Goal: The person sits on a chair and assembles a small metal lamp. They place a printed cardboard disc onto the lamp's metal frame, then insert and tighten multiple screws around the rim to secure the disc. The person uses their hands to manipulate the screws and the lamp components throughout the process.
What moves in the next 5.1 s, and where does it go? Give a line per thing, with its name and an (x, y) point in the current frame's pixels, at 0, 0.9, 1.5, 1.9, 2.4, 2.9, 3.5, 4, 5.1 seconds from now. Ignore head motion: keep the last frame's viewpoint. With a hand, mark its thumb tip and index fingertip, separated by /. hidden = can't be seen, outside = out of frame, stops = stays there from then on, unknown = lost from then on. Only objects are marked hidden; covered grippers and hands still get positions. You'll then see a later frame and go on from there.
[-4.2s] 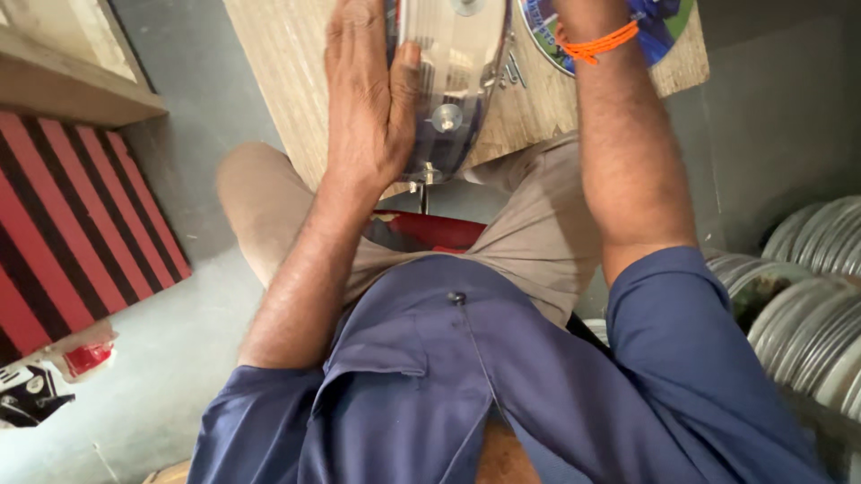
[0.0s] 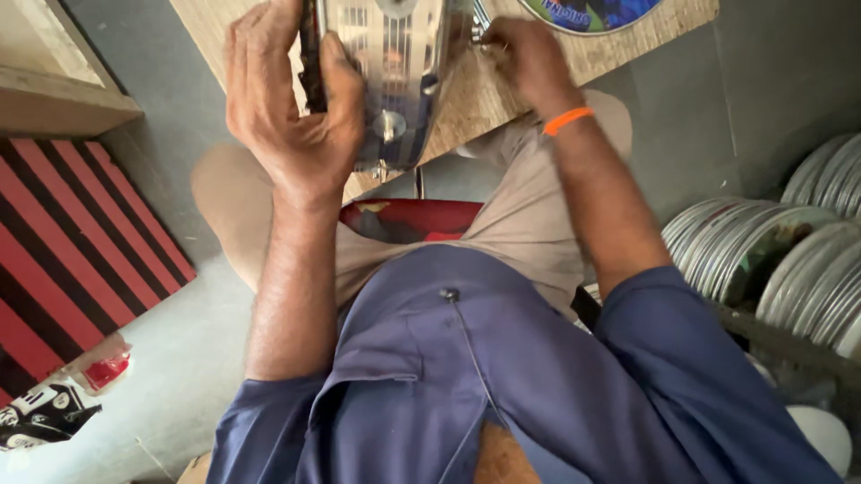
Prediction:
round chrome drum-like frame with printed face: (387, 67) (387, 85) (379, 88) (378, 83) (364, 71) (312, 51) (317, 53) (319, 48) (329, 52)
silver metal screw: (479, 36) hidden hidden hidden outside (394, 9) (392, 9) (392, 20) (403, 9)
left hand: (325, 37)/outside (329, 46)/(309, 17) (326, 47)/(301, 13) (324, 43)/(301, 10) (332, 69)/(280, 5) (337, 63)/outside (340, 70)/outside (346, 63)/outside (348, 77)/(274, 12)

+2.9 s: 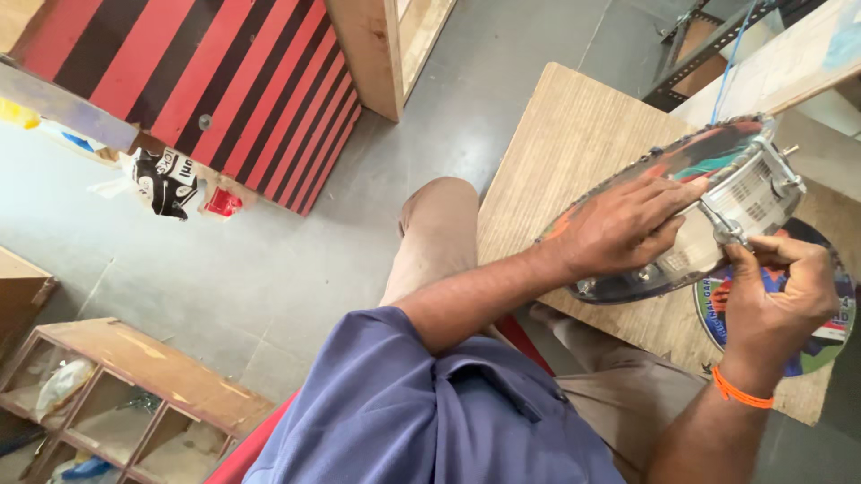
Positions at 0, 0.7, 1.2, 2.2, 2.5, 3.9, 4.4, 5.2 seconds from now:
round chrome drum-like frame with printed face: (679, 208) (682, 212) (684, 211) (692, 219) (694, 237) (697, 250) stops
silver metal screw: (728, 234) (733, 234) (731, 239) (738, 240) (739, 240) (751, 241) stops
right hand: (731, 249)/(758, 247) (732, 248)/(759, 249) (720, 261)/(767, 248) (773, 284)/(759, 250) (771, 286)/(766, 240) (742, 250)/(784, 256) (754, 246)/(786, 252) (745, 244)/(770, 246)

